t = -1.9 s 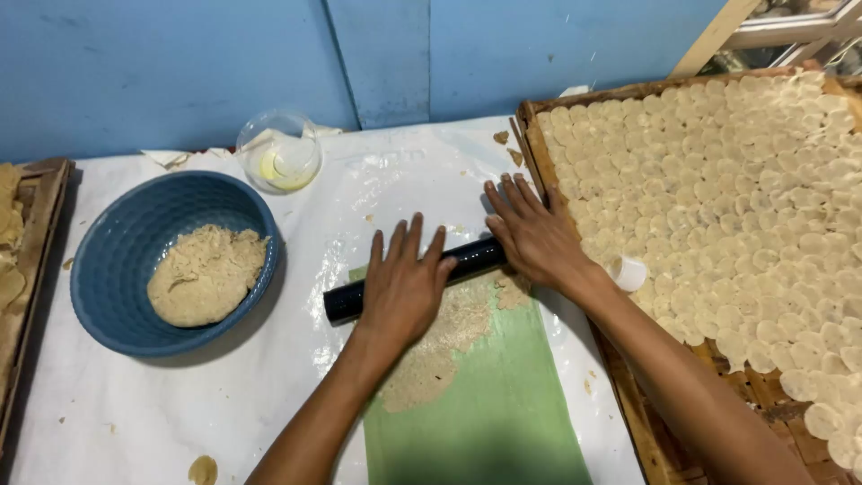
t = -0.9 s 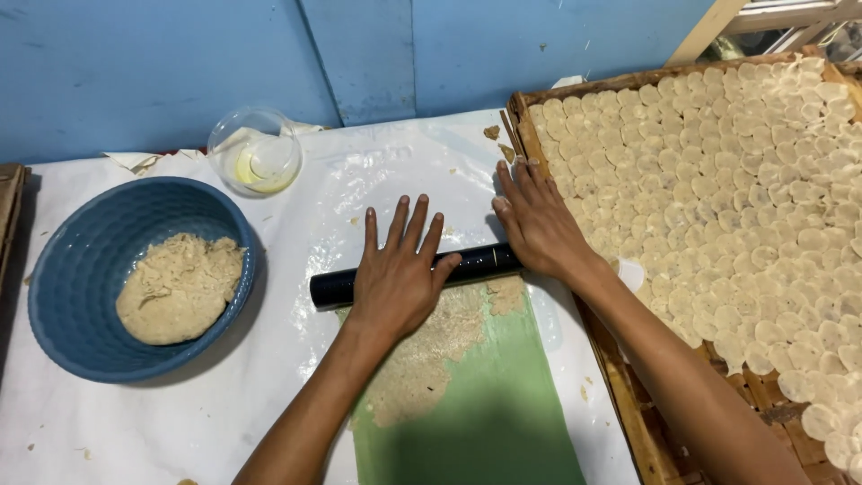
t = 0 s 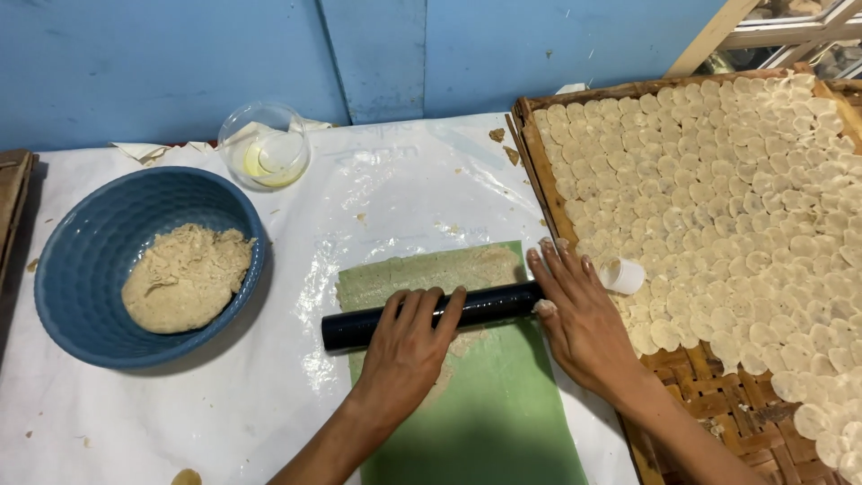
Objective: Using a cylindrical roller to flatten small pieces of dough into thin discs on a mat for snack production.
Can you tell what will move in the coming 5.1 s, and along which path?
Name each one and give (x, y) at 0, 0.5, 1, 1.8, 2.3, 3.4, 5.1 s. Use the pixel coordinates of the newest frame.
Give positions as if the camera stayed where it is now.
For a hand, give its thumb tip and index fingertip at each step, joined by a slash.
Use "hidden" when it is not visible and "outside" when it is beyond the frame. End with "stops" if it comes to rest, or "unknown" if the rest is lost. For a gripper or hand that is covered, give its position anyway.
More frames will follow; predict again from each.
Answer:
black cylindrical roller: (444, 313) (449, 282) (458, 344) (438, 270) (438, 284) (439, 304) (452, 284)
left hand: (436, 328)/(458, 286) (472, 269)/(444, 229) (467, 384)/(458, 347) (455, 240)/(428, 210) (462, 274)/(428, 231) (468, 306)/(434, 263) (471, 263)/(434, 225)
right hand: (536, 305)/(532, 253) (513, 242)/(508, 205) (559, 382)/(555, 323) (501, 237)/(504, 198) (503, 277)/(507, 227) (510, 303)/(514, 255) unknown

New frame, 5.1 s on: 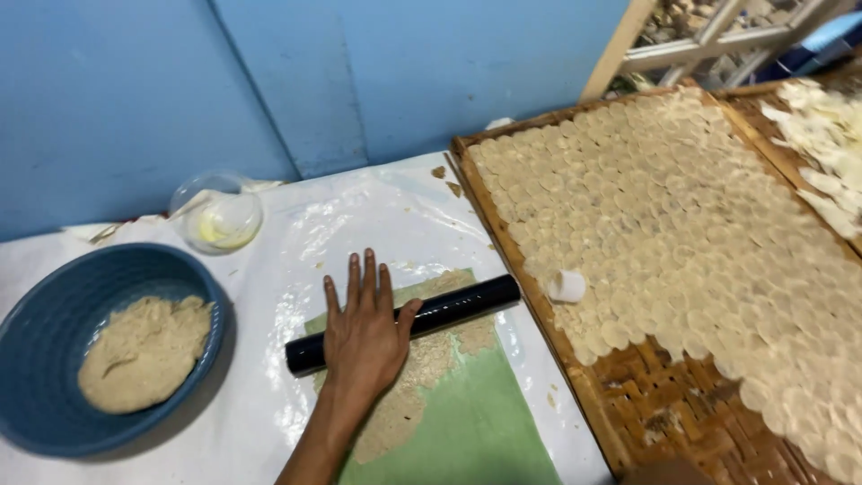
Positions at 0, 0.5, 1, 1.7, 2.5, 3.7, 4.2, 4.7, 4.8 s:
black cylindrical roller: (407, 322) (400, 333) (396, 324) (385, 282) (376, 248) (375, 250) stops
thin dough scrap: hidden hidden hidden hidden (432, 235) (418, 230) (460, 334) (455, 340) (456, 342)
left hand: (420, 300)/(383, 269) (428, 350)/(404, 306) (432, 333)/(399, 287) (398, 232)/(368, 209) (369, 228)/(353, 235) (369, 224)/(353, 244) (372, 224)/(355, 244) (373, 225)/(355, 247) (380, 229)/(356, 247)

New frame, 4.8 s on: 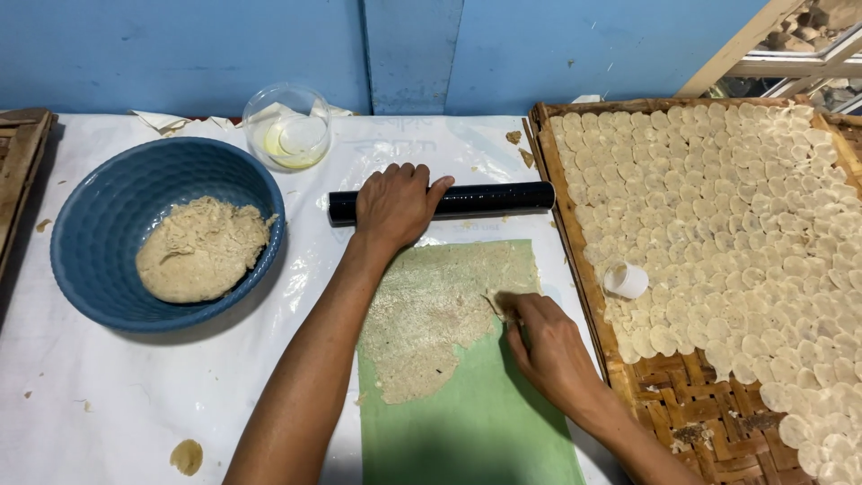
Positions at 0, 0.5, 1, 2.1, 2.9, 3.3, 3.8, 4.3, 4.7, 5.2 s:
black cylindrical roller: (442, 201) (447, 211) (434, 301) (435, 293) (443, 298) (442, 317) (452, 380) (452, 311) (456, 340) (493, 389)
left hand: (448, 177)/(417, 191) (453, 229)/(431, 198) (453, 316)/(440, 267) (454, 283)/(424, 234) (462, 262)/(428, 214) (452, 277)/(421, 237) (451, 417)/(440, 355) (440, 328)/(435, 290) (452, 355)/(422, 307) (489, 440)/(470, 378)
right hand: (513, 325)/(503, 298) (520, 341)/(501, 308) (498, 267)/(495, 233) (491, 270)/(503, 221) (509, 242)/(526, 198) (495, 260)/(508, 220) (528, 429)/(526, 358) (478, 246)/(483, 209) (470, 305)/(469, 259) (560, 410)/(544, 357)

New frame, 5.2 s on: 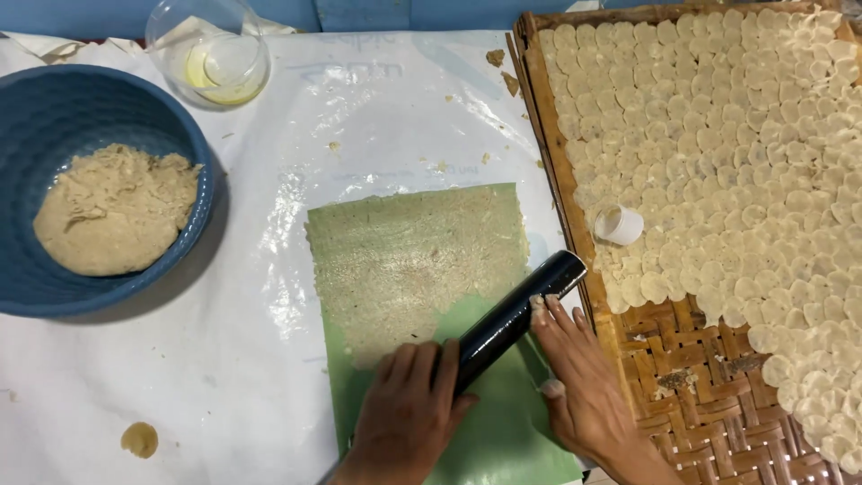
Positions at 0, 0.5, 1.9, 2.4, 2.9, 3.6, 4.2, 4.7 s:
black cylindrical roller: (478, 350) (468, 319) (334, 295) (275, 303) stops
small dough trimming: hidden hidden hidden hidden (560, 200) (562, 259) (565, 279) (545, 298)
left hand: (473, 399)/(453, 340) (453, 373)/(425, 329) (363, 377)/(312, 326) (317, 377)/(277, 335) stops
right hand: (549, 375)/(533, 315) (398, 303)/(394, 224) (549, 279)/(525, 231) (551, 260)/(528, 214) (549, 246)/(531, 193) (569, 292)/(551, 256) (557, 315)/(551, 277) (529, 300)/(532, 301)

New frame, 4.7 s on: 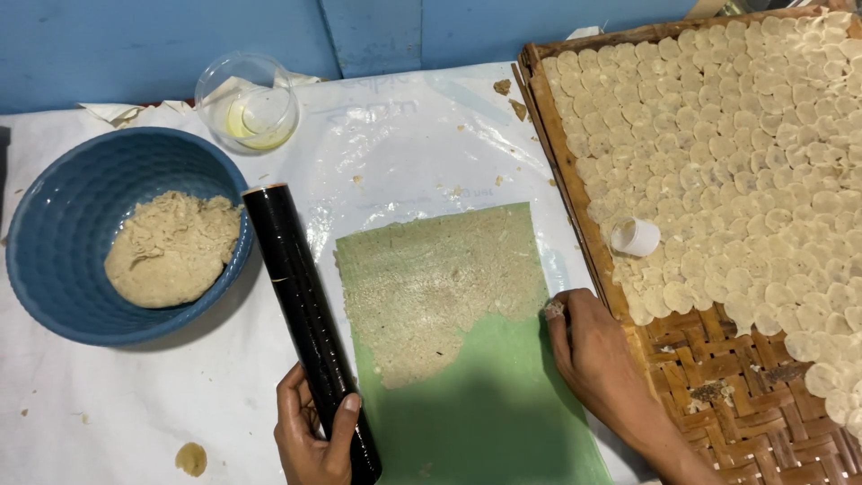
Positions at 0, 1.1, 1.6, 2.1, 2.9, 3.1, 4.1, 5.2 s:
black cylindrical roller: (311, 334) (318, 336) (322, 324) (323, 310) (341, 310) (405, 286) (428, 274) (445, 271)
green mat: (461, 348) (461, 348) (461, 348) (461, 348) (471, 332) (474, 317) (438, 294) (438, 294)
small dough trimming: (552, 310) (428, 359) (483, 399) (512, 409) (519, 390) (519, 390) hidden hidden
left hand: (348, 402)/(315, 362) (355, 400)/(318, 360) (356, 391)/(321, 353) (359, 377)/(323, 341) (367, 389)/(328, 337) (374, 359)/(358, 302) (432, 295)/(391, 240) (422, 271)/(406, 218)
right hand: (551, 316)/(555, 316) (466, 341)/(462, 329) (459, 331)/(464, 331) (467, 341)/(461, 313) (455, 440)/(431, 413) (449, 475)/(440, 405) (456, 242)/(462, 183) (272, 263)/(250, 213)

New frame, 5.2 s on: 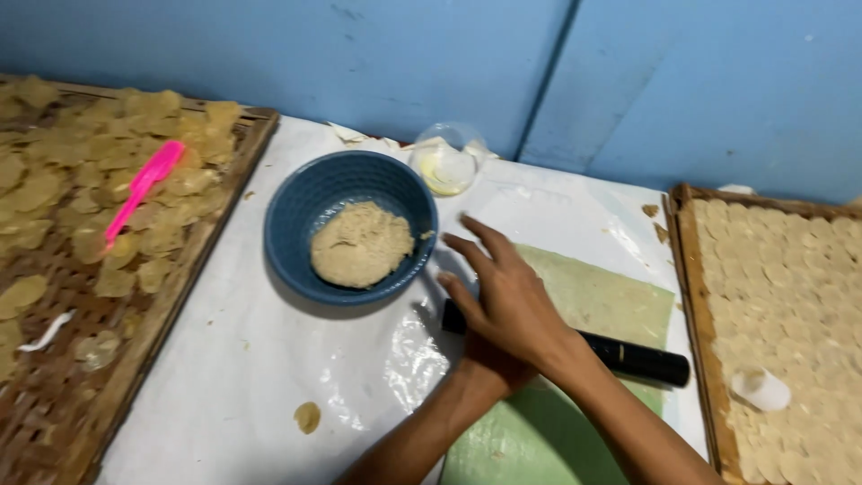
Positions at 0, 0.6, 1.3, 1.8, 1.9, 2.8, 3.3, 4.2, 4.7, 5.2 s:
black cylindrical roller: (566, 344) (554, 341) (555, 340) (562, 338) (562, 336) (558, 336) (559, 341) (560, 336) (562, 316) (575, 338)
small dough lump: hidden hidden hidden hidden hidden hidden hidden (656, 356) (598, 366) (592, 369)
left hand: (545, 335)/(543, 286) (542, 330)/(525, 302) (544, 328)/(535, 284) (550, 337)/(542, 299) (542, 341)/(547, 309) (546, 333)/(534, 306) (539, 320)/(522, 297) (544, 354)/(552, 313) (556, 337)/(543, 298) (561, 360)/(558, 315)
right hand: (447, 281)/(444, 239) (381, 259)/(369, 195) (350, 220)/(365, 196) (357, 242)/(353, 197) (361, 240)/(354, 212) (368, 232)/(368, 217) (368, 220)/(362, 204) (665, 379)/(689, 353) (614, 385)/(611, 375) (618, 413)/(609, 369)

